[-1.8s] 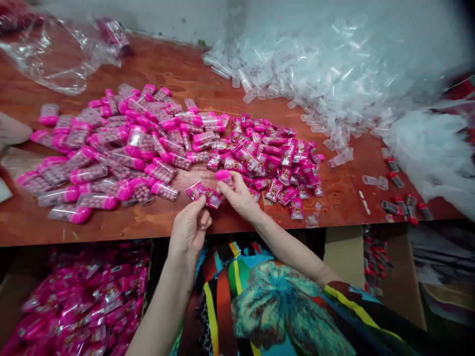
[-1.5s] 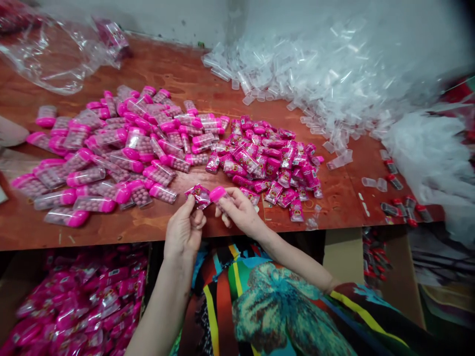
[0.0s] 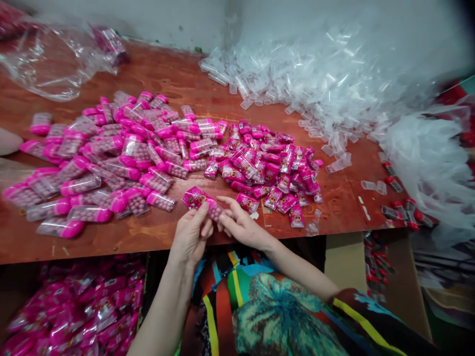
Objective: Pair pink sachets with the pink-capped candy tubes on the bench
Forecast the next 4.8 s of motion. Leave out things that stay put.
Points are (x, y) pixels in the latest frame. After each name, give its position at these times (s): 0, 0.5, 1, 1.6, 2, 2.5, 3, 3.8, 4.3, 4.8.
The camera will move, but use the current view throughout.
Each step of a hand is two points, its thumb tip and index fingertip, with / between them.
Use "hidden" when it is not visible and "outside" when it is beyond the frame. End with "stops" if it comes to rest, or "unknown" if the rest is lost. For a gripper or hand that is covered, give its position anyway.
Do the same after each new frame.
pink printed sachet: (200, 201) (198, 195) (198, 198) (203, 201) (203, 202) (206, 199) (210, 200) hidden hidden hidden
pink-capped candy tube: (194, 165) (194, 165) (194, 165) (194, 165) (194, 165) (194, 165) (194, 165) (191, 165) (211, 183) (222, 195)
left hand: (214, 198)/(207, 217) (213, 193)/(207, 209) (214, 197)/(208, 211) (219, 205)/(214, 223) (213, 202)/(212, 219) (218, 201)/(211, 222) (222, 206)/(219, 227) (207, 213)/(209, 208) (195, 210)/(200, 205) (206, 205)/(202, 216)
right hand: (210, 216)/(210, 200) (207, 217)/(207, 195) (207, 224)/(206, 198) (208, 221)/(208, 198) (210, 214)/(210, 198) (208, 216)/(211, 197) (213, 208)/(211, 194) (193, 174)/(187, 170) (194, 188)/(200, 183) (202, 199)/(213, 193)

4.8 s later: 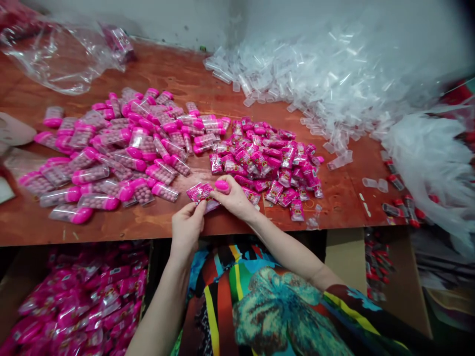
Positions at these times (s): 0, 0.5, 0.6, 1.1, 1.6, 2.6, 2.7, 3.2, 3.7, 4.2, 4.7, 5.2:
pink-capped candy tube: (225, 187) (227, 191) (224, 193) (227, 188) (229, 201) (228, 205) (231, 204) (238, 209) (233, 205) (229, 211) (223, 208) (230, 212)
pink printed sachet: (203, 193) (202, 193) (206, 193) (211, 196) (210, 200) (214, 198) (215, 198) (214, 198) (215, 200) (217, 202) (211, 200) (215, 201)
left hand: (209, 197)/(205, 208) (211, 194)/(201, 210) (215, 194)/(206, 211) (212, 195)/(202, 210) (205, 189)/(198, 208) (216, 190)/(210, 210) (218, 191)/(213, 209) (217, 193)/(208, 211) (213, 191)/(206, 213) (215, 193)/(210, 218) (222, 196)/(215, 220) (231, 202)/(227, 221)
right hand: (206, 191)/(215, 186) (207, 195)/(213, 188) (205, 200)/(211, 191) (211, 195)/(220, 182) (215, 204)/(222, 203) (215, 211)/(216, 194) (217, 208)/(218, 193) (229, 200)/(222, 196) (220, 209)/(221, 193) (216, 214)/(217, 194) (219, 217)/(221, 196) (227, 210)/(219, 202)

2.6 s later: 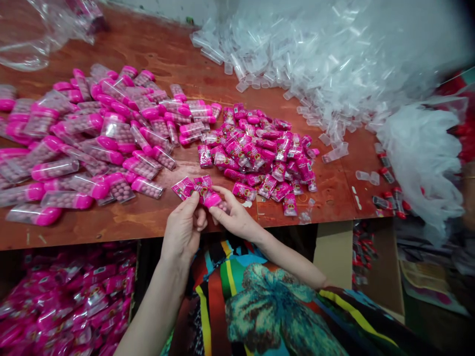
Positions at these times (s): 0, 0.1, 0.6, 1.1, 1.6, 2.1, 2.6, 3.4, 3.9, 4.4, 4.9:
pink-capped candy tube: (217, 203) (221, 202) (227, 208) (223, 203) (218, 209) (212, 206) (218, 211) (217, 204) (267, 154) hidden hidden
pink printed sachet: (201, 195) (202, 196) (202, 195) (203, 197) (206, 199) (198, 198) (202, 198) (213, 202) (265, 152) hidden hidden
pink printed sachet: (203, 183) (203, 183) (203, 183) (203, 183) (203, 183) (203, 183) (203, 183) (203, 183) (203, 183) (205, 186) (178, 192)
left hand: (204, 186)/(198, 207) (206, 188)/(201, 206) (204, 190)/(195, 209) (201, 187)/(194, 210) (202, 190)/(198, 216) (210, 193)/(204, 218) (220, 200)/(216, 220) (226, 205)/(219, 217) (217, 208)/(214, 211) unknown
right hand: (203, 209)/(206, 190) (206, 205)/(207, 188) (218, 198)/(211, 192) (209, 207)/(211, 189) (204, 213)/(207, 190) (208, 216)/(211, 192) (216, 208)/(209, 198) (216, 213)/(215, 200) (257, 175)/(266, 153) (210, 194)/(203, 192) (199, 193)/(184, 191)

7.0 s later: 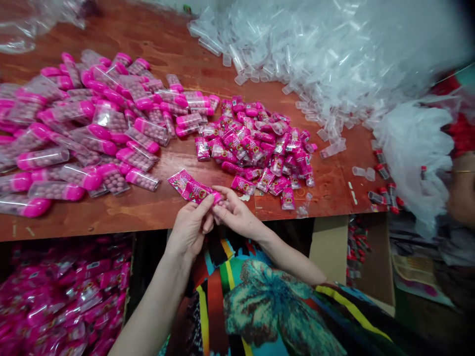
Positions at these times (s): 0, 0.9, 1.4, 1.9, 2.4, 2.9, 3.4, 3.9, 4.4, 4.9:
pink printed sachet: (200, 194) (210, 196) (211, 190) hidden hidden hidden hidden hidden hidden hidden
pink-capped candy tube: (190, 121) (190, 121) (190, 121) (190, 121) (185, 125) (213, 181) (217, 180) (215, 185) (218, 185) (221, 188)
pink printed sachet: (181, 182) (181, 182) (181, 182) (182, 182) (183, 182) (181, 185) (195, 188) (197, 193) stops
left hand: (221, 192)/(207, 221) (232, 207)/(222, 219) (223, 195)/(219, 213) (199, 196)/(199, 184) (198, 198)/(199, 196) (187, 197)/(192, 192) (194, 194)/(183, 190) (206, 191)/(196, 208) (212, 194)/(202, 208) (210, 189)/(201, 206)
right hand: (207, 208)/(207, 189) (217, 202)/(206, 189) (211, 203)/(209, 187) (211, 148)/(203, 142) (184, 127)/(178, 129) (193, 188)/(206, 175) (201, 191)/(211, 175) (193, 195)/(207, 182) (197, 191)/(211, 182) (201, 195)/(215, 185)

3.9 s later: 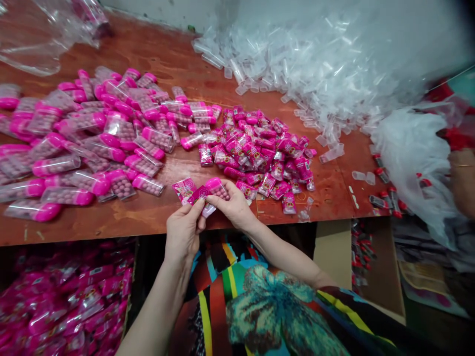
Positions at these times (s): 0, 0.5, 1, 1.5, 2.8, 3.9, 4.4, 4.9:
pink-capped candy tube: (217, 189) (221, 189) (223, 192) (228, 198) (223, 211) (241, 190) hidden hidden
pink printed sachet: (200, 197) (202, 198) (203, 199) (203, 203) (203, 199) (241, 190) hidden hidden
pink-capped candy tube: (194, 140) (194, 140) (194, 140) (194, 140) (194, 140) (194, 140) (190, 142) (205, 170)
left hand: (209, 196)/(199, 212) (215, 198)/(205, 212) (214, 193)/(204, 210) (202, 191)/(193, 214) (222, 201)/(218, 218) (204, 202)/(206, 197) (189, 204)/(196, 192) (182, 200)/(186, 193)
right hand: (197, 198)/(210, 187) (201, 195)/(214, 187) (205, 199)/(218, 189) (225, 192)/(223, 191) (211, 217)/(211, 198) (262, 171)/(271, 151) (191, 143)/(186, 141) (183, 175)/(197, 177)

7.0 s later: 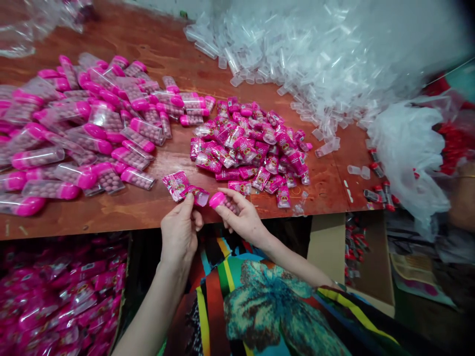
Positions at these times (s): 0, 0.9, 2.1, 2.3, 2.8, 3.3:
pink-capped candy tube: (224, 204) (219, 205) (211, 204) (211, 202) (211, 203) (208, 197)
left hand: (197, 187)/(194, 213) (215, 193)/(211, 213) (214, 194)/(209, 214) (212, 193)/(209, 211) (219, 196)/(216, 216) (221, 199)/(215, 221)

